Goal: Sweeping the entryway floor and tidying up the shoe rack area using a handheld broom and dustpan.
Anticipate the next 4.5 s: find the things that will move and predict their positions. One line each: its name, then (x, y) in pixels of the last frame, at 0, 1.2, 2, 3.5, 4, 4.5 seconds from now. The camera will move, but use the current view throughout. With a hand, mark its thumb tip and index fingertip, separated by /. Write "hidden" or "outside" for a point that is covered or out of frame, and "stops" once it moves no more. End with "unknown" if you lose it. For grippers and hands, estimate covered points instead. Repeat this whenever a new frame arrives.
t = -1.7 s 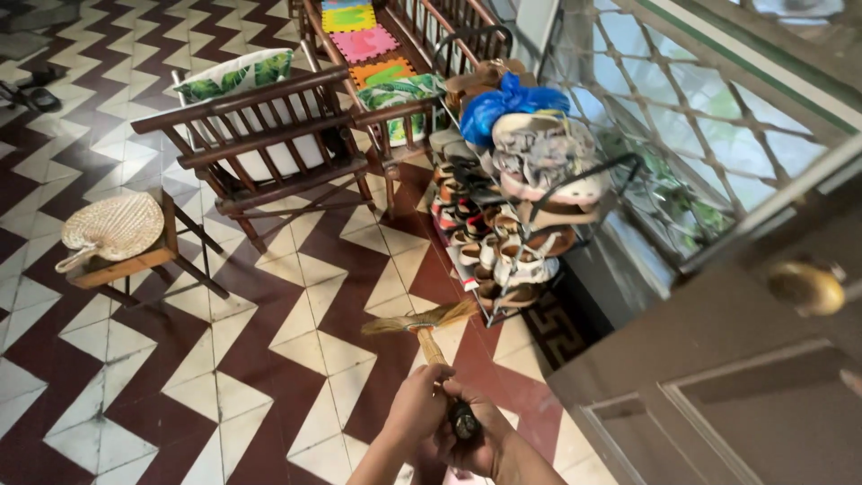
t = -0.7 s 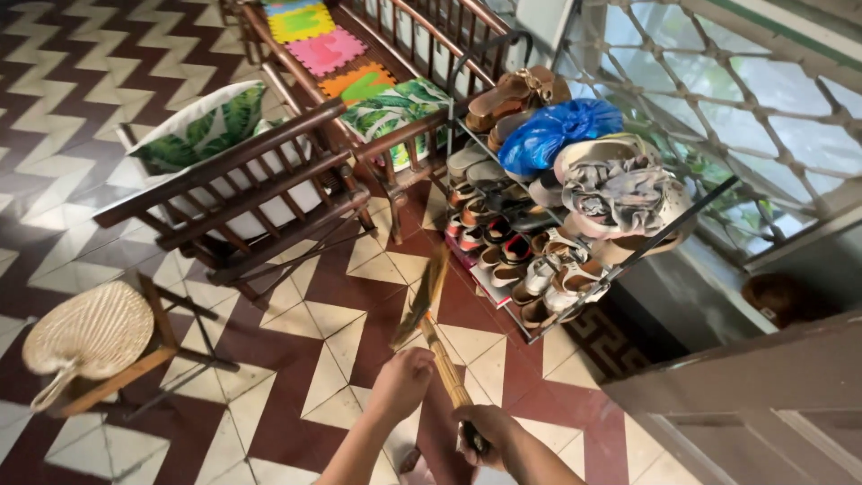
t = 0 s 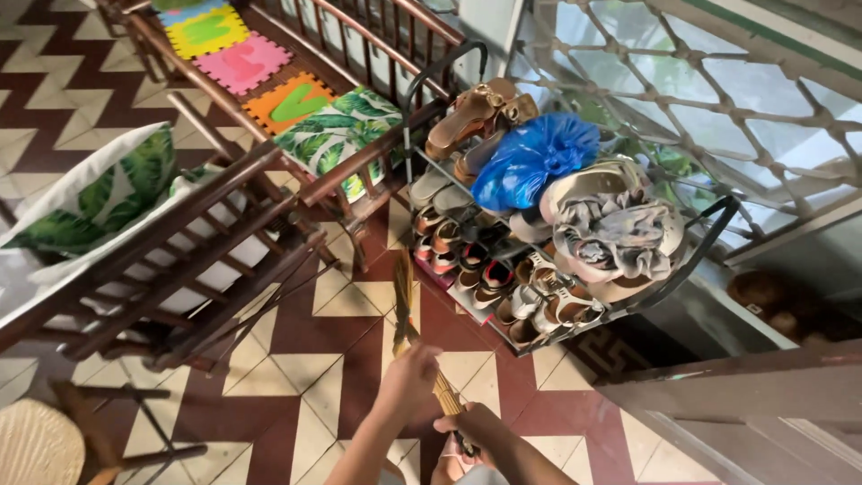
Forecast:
straw broom with yellow handle: (415, 348) (491, 377) (636, 346) (558, 396) (641, 378) (585, 365)
left hand: (432, 369)/(440, 353) (482, 279)/(495, 274) (666, 282)/(700, 261) (668, 300)/(714, 269) (658, 293)/(697, 260) (656, 297)/(696, 263)
right hand: (442, 424)/(448, 425) (488, 416)/(478, 417) (616, 391)/(620, 394) (550, 459)/(547, 461) (639, 448)/(639, 447) (572, 408)/(568, 410)

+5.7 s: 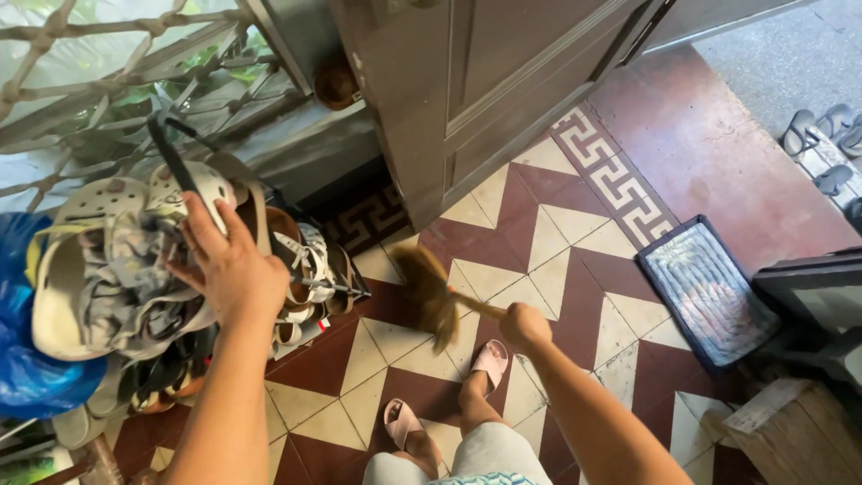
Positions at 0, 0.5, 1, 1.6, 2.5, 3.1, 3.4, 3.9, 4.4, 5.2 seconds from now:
straw broom with yellow handle: (455, 298) (509, 264) (550, 283) (624, 173) (690, 112) (754, 85) (727, 115) (828, 23) (804, 29) outside
left hand: (264, 259)/(214, 202) (291, 250)/(240, 207) (403, 236)/(388, 201) (544, 166)/(552, 148) (734, 61)/(747, 37) (799, 30)/(807, 10) (799, 33)/(813, 9) (813, 6)/outside outside outside
right hand: (498, 315)/(507, 327) (562, 335)/(560, 328) (600, 311)/(603, 313) (646, 266)/(657, 247) (718, 154)/(722, 148) (809, 127)/(799, 125) (768, 141)/(765, 143) (832, 87)/(839, 82) (855, 73)/(841, 71) outside

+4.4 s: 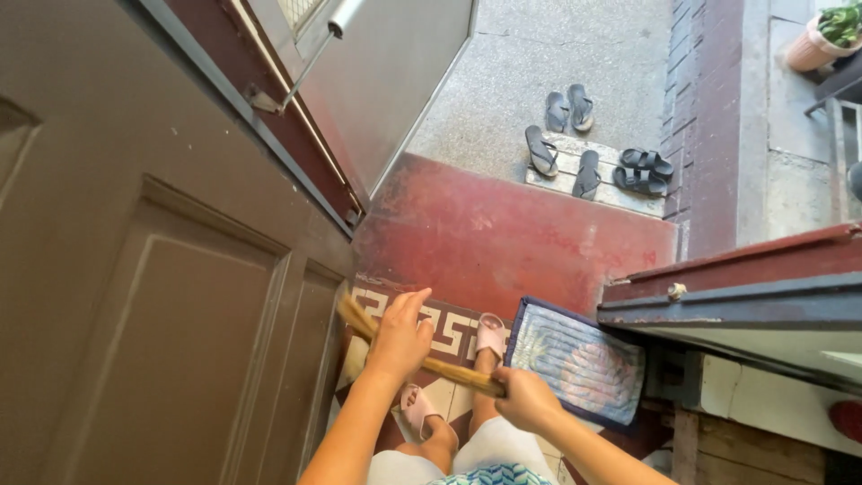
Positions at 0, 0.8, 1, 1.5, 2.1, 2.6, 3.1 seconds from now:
straw broom with yellow handle: (428, 364) (513, 145) (505, 128) (513, 167) (519, 202) (638, 149) (478, 224)
left hand: (424, 324)/(427, 291) (481, 220)/(480, 199) (483, 213)/(482, 191) (485, 204)/(484, 184) (529, 194)/(528, 174) (545, 191)/(547, 171) (446, 201)/(442, 182)
right hand: (507, 400)/(496, 383) (534, 201)/(538, 192) (519, 223)/(527, 202) (545, 213)/(547, 208) (589, 233)/(584, 227) (616, 223)/(625, 215) (460, 230)/(461, 235)

